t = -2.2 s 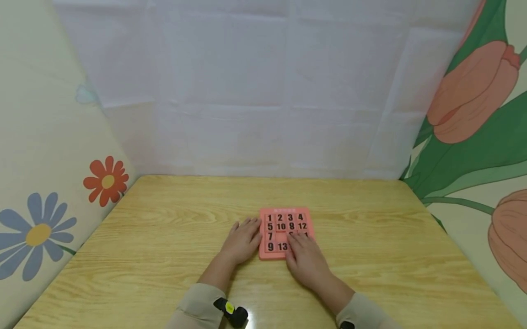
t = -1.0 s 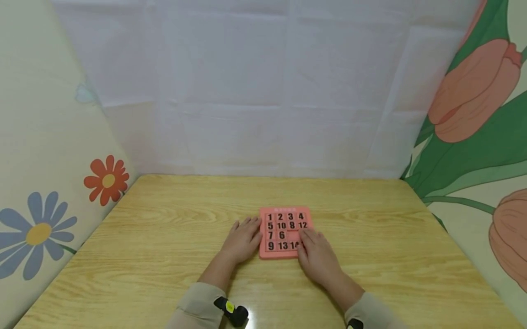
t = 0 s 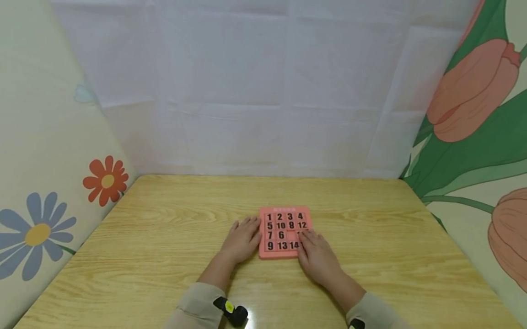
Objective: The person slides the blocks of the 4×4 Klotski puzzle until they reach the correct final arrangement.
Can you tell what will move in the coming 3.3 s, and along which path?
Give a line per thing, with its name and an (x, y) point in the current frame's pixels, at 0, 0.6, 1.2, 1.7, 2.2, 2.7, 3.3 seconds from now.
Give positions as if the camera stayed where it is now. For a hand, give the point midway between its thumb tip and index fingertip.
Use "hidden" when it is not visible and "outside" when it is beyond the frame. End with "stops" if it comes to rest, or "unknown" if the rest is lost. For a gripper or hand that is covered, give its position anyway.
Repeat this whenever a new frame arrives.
pink number 12 tile: (302, 225) (302, 225) (302, 226) (304, 233) (304, 235) hidden hidden
right hand: (281, 239) (274, 241) (282, 228) (282, 234) (283, 239) (276, 234) (274, 230)

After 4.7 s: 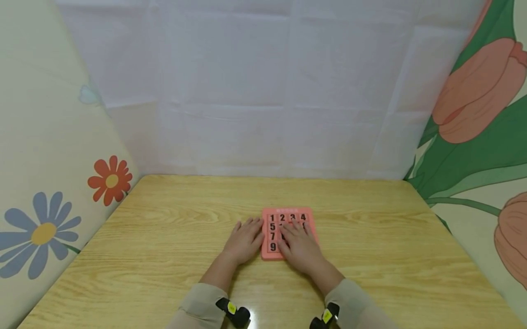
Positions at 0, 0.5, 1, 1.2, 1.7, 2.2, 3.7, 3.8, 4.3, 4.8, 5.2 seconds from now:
pink number 10 tile: (283, 227) (288, 227) (294, 227) stops
pink number 7 tile: (273, 236) (273, 236) (273, 236) (273, 236) (273, 236) (273, 236) (273, 236) (274, 236) (283, 236) stops
right hand: (261, 232) (267, 232) (272, 232) (274, 232) (266, 244) (264, 241) (254, 243) (255, 243) (263, 243) (262, 247) unknown

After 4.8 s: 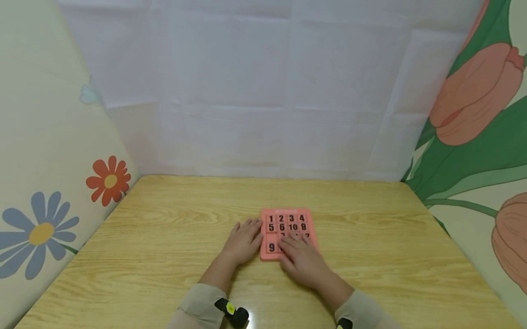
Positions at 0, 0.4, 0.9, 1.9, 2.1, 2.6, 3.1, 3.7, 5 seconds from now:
pink number 9 tile: (272, 248) (272, 244) (272, 240) stops
pink number 13 tile: hidden hidden hidden (284, 248) (283, 247) (278, 248) (272, 248) stops
pink number 14 tile: hidden hidden hidden hidden hidden hidden (295, 248) (286, 247) (284, 247)

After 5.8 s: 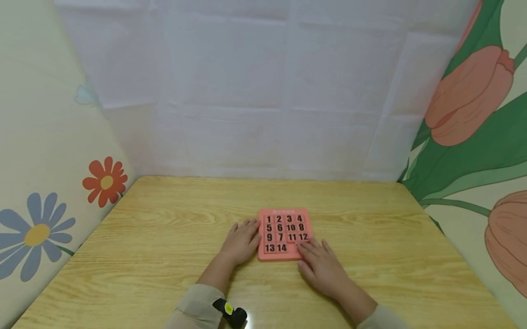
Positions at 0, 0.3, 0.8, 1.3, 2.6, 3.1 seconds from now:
right hand: (281, 253) (280, 252) (283, 249) (271, 243) (272, 252) unknown

